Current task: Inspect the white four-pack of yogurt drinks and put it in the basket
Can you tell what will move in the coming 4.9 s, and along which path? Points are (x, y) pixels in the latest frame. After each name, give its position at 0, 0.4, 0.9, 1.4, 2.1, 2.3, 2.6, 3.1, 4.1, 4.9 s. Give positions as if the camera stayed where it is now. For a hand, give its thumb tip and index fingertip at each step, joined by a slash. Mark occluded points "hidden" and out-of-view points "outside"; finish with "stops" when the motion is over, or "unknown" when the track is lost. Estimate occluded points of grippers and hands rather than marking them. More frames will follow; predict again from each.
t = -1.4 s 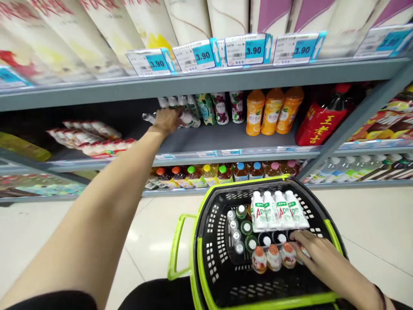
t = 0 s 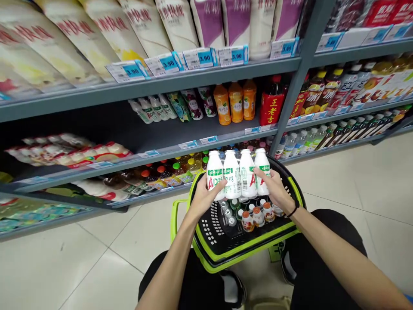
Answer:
left hand: (227, 182)/(221, 177) (225, 182)/(219, 176) (233, 184)/(224, 177) (233, 188)/(224, 180) (229, 185)/(221, 178) (229, 184)/(221, 178) (222, 177)/(218, 178) (217, 178)/(216, 176) (205, 178)/(217, 179) (204, 175)/(213, 173)
right hand: (252, 172)/(253, 170) (253, 173)/(254, 175) (266, 164)/(258, 164) (270, 166)/(261, 171) (262, 171)/(258, 165) (262, 170)/(259, 166) (257, 168)/(259, 166) (265, 168)/(264, 159) (260, 168)/(256, 163) (264, 163)/(260, 167)

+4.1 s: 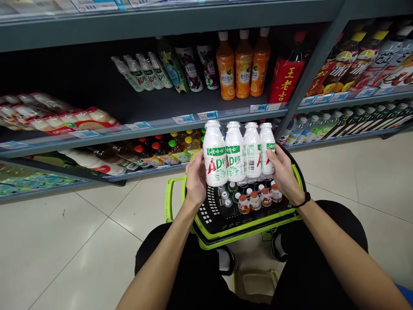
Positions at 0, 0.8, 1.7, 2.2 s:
left hand: (201, 154)/(215, 157) (201, 152)/(211, 151) (205, 150)/(213, 155) (206, 153)/(211, 166)
right hand: (267, 149)/(262, 143) (273, 144)/(266, 149) (283, 154)/(279, 131) (276, 148)/(269, 136)

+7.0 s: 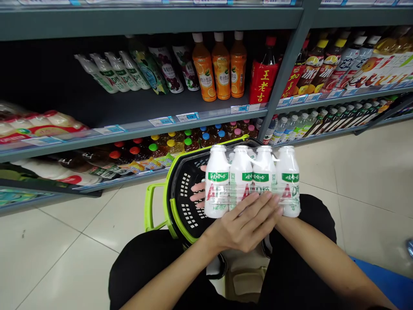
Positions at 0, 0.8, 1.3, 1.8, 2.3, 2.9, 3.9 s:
white four-pack of AD yogurt drinks: (252, 183) (244, 167) (217, 168) (209, 161) (220, 166) (227, 174) (205, 199)
left hand: (269, 228)/(282, 209) (224, 192)/(213, 154) (196, 161)/(195, 157) (176, 160)/(183, 156) (190, 160)/(199, 156) (207, 170)/(206, 165) (198, 194)/(201, 190)

